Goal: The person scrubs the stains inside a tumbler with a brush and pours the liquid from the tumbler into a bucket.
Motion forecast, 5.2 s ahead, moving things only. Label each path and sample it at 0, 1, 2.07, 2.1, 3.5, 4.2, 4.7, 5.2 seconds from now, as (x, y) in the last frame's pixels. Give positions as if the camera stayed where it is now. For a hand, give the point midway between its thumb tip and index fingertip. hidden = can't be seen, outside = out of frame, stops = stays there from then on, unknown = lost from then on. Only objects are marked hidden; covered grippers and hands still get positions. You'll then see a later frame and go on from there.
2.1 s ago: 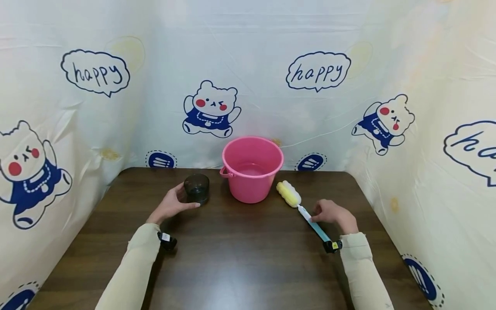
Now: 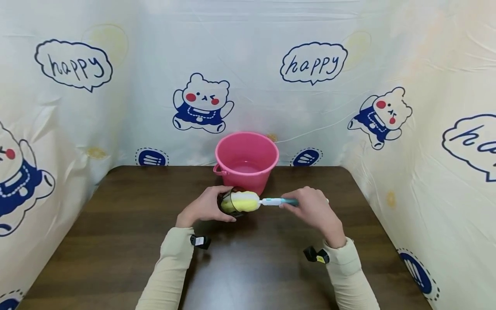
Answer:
sponge brush with blue handle: (274, 201) (266, 199) (266, 200) (266, 201) (267, 201) (265, 195) stops
right hand: (274, 206) (266, 203) (267, 204) (267, 205) (269, 203) stops

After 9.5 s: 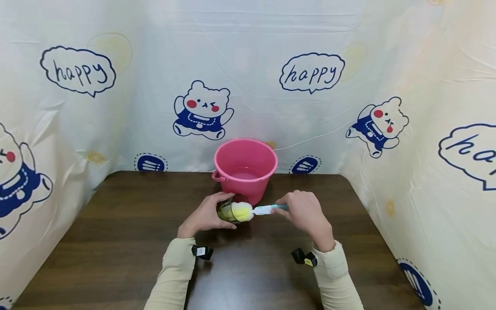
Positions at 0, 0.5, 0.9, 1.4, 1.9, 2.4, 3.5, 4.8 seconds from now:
sponge brush with blue handle: (264, 210) (266, 211) (266, 212) (265, 208) (265, 208) (267, 209) (273, 203) (268, 210)
right hand: (267, 211) (267, 211) (269, 213) (267, 211) (268, 210) (269, 210) (276, 204) (271, 211)

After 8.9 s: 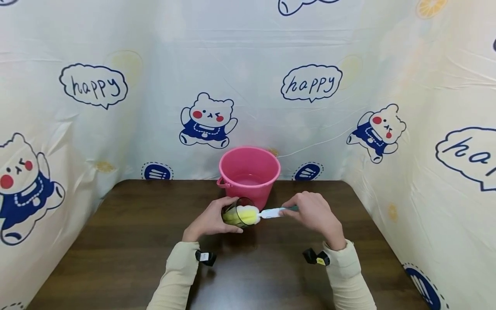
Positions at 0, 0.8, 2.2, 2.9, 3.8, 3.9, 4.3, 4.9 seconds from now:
sponge brush with blue handle: (270, 213) (269, 207) (272, 210) (268, 209) (266, 202) (265, 202) (263, 200) (264, 197)
right hand: (273, 213) (271, 208) (274, 211) (273, 213) (268, 204) (269, 203) (267, 200) (266, 198)

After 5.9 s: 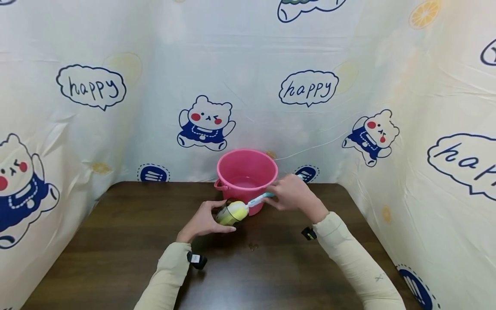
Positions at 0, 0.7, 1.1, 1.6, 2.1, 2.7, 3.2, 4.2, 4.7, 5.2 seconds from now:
left hand: (224, 213) (229, 219) (231, 219) (233, 219) (229, 217) (228, 221) (226, 220) (227, 217) (231, 219) (233, 220)
right hand: (258, 198) (262, 197) (266, 200) (269, 199) (265, 198) (262, 200) (260, 200) (264, 200) (269, 202) (270, 203)

